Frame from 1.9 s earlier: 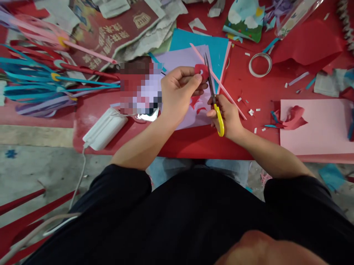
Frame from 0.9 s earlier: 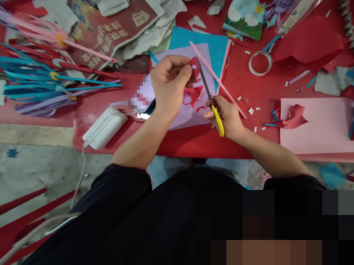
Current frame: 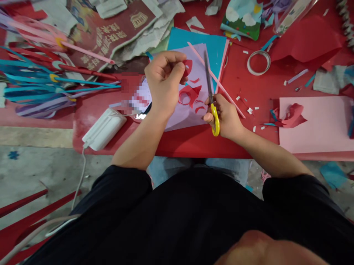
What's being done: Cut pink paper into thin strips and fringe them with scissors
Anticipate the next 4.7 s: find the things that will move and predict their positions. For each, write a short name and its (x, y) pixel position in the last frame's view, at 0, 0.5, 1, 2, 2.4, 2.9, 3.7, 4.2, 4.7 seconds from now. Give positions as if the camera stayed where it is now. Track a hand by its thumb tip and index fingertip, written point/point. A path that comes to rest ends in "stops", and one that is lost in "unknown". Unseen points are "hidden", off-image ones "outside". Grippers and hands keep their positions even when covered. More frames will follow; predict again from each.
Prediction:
scissors with yellow and red handles: (211, 100) (211, 106) (213, 105) (216, 104) (223, 94) (255, 65) (251, 70) stops
small red paper disc with a hole: (187, 68) (199, 78) (203, 82) (204, 84) (202, 82) (206, 83) (181, 56) (146, 33) (151, 32)
long pink paper stick: (216, 80) (216, 80) (216, 80) (216, 80) (216, 80) (216, 80) (207, 75) (180, 74) (183, 68)
left hand: (184, 61)/(181, 58) (198, 73)/(195, 64) (204, 77)/(199, 74) (199, 80)/(202, 78) (202, 75)/(197, 76) (207, 79)/(202, 81) (178, 53)/(175, 61) (138, 40)/(139, 40) (144, 43)/(145, 39)
right hand: (200, 117)/(206, 106) (205, 123)/(204, 110) (208, 119)/(205, 109) (207, 115)/(208, 110) (211, 99)/(217, 100) (254, 80)/(259, 64) (217, 92)/(223, 94) (210, 104)/(216, 104) (213, 102)/(217, 99)

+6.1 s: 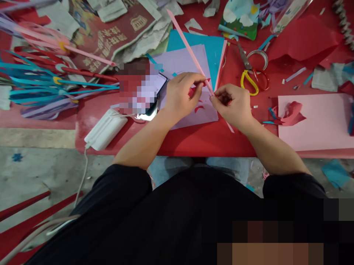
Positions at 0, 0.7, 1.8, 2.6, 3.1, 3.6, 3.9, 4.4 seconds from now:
scissors with yellow and red handles: (249, 69) (249, 69) (249, 69) (248, 66) (251, 67) (237, 82) (219, 100) (219, 103)
small red paper disc with a hole: (206, 82) (206, 83) (211, 78) (202, 80) (200, 72) (195, 64) (195, 67) (201, 72)
long pink paper stick: (201, 71) (200, 72) (206, 66) (172, 37) (182, 20) (190, 8) (199, 10) (221, 20)
left hand: (205, 86)/(206, 81) (204, 86)/(206, 81) (208, 95)/(203, 78) (206, 92)/(207, 88) (200, 85)/(204, 76) (194, 72)/(196, 72) (196, 78)/(195, 73) (202, 81)/(197, 80)
right hand: (210, 99)/(215, 99) (209, 100)/(216, 98) (208, 93)/(219, 93) (237, 77)/(244, 70) (249, 82)/(256, 59) unknown

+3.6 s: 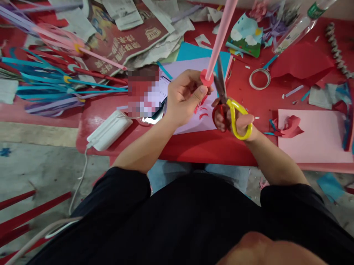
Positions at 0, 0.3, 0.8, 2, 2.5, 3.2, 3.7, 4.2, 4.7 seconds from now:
scissors with yellow and red handles: (242, 95) (227, 111) (226, 113) (224, 112) (224, 113) (234, 92) (234, 94) stops
small red paper disc with a hole: (207, 77) (207, 80) (212, 85) (208, 78) (204, 74) (203, 69) (215, 81) (226, 98) (225, 101)
long pink paper stick: (219, 40) (220, 43) (230, 51) (218, 45) (209, 43) (209, 39) (234, 49) (258, 69) (261, 73)
left hand: (207, 85)/(206, 84) (207, 90)/(206, 85) (213, 93)/(206, 90) (207, 83)/(206, 84) (202, 82)/(198, 79) (204, 75)/(200, 73) (216, 85)/(209, 87) (225, 101)/(218, 101) (226, 104)/(221, 104)

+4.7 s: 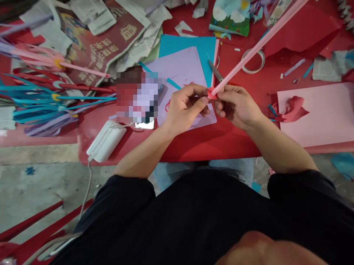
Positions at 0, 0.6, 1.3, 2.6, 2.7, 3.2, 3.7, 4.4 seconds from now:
small red paper disc with a hole: (212, 93) (213, 95) (258, 58) (265, 60) stops
long pink paper stick: (252, 54) (259, 53) (251, 61) (256, 58) stops
pink paper sheet: (316, 116) (316, 116) (316, 116) (316, 116) (316, 116) (316, 116) (316, 116) (325, 121)
bunch of red paper offcuts: (168, 107) (168, 107) (168, 107) (195, 125) (204, 130) (244, 151) (261, 133) (295, 97)
crumpled red paper scrap: (293, 109) (293, 109) (293, 109) (293, 109) (293, 109) (293, 109) (293, 109) (271, 129)
short blue paper strip: (174, 85) (174, 85) (174, 85) (181, 115) (196, 125) (242, 152) (290, 128) hidden
left hand: (212, 97)/(209, 97) (213, 94)/(210, 99) (181, 70)/(182, 72) (179, 126)/(174, 109) (179, 126)/(175, 110) (180, 126)/(179, 111) (180, 125)/(179, 112) (191, 127)/(192, 116)
right hand: (211, 88)/(216, 97) (211, 88)/(218, 97) (277, 34)/(267, 56) (196, 123)/(188, 109) (209, 130)/(202, 117) (240, 144)/(241, 145) (310, 105)/(298, 109) (312, 123)/(302, 97)

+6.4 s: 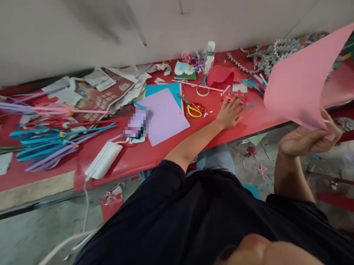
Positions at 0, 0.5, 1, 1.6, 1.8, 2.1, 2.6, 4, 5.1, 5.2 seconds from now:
pink paper sheet: (304, 82) (240, 71) (187, 85) (191, 111) (190, 113) (184, 116) (190, 120) (190, 123) stops
left hand: (239, 115)/(246, 103) (189, 94)/(197, 90) (142, 95)/(162, 87) (168, 96)/(182, 97) (171, 97)/(182, 97) (180, 100)/(179, 92) (194, 111)/(187, 95) (184, 102)/(182, 100) stops
right hand: (334, 132)/(323, 120) (257, 80)/(253, 73) (210, 73)/(214, 80) (199, 82)/(203, 87) (197, 84)/(200, 88) (189, 101)/(192, 87) (187, 101)/(194, 88) (185, 104)/(193, 94) (186, 104)/(190, 99) (186, 105)/(191, 100)

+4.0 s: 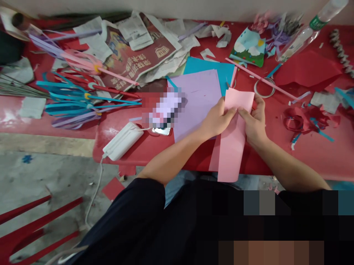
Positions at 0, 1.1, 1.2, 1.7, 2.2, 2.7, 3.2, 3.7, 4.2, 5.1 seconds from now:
pink paper sheet: (232, 135) (234, 137) (234, 136) (236, 131) (237, 130) (228, 133) (229, 140) (232, 141) (231, 138) (231, 137)
left hand: (238, 105)/(235, 100) (238, 105)/(235, 99) (238, 105)/(235, 97) (240, 105)/(237, 102) (240, 101)/(237, 102) (234, 98)/(230, 93) (228, 94)/(223, 83) (227, 100)/(228, 88) (225, 98)/(225, 90) (231, 100)/(229, 93)
right hand: (238, 109)/(251, 95) (238, 109)/(245, 100) (238, 109)/(244, 101) (246, 108)/(243, 101) unknown

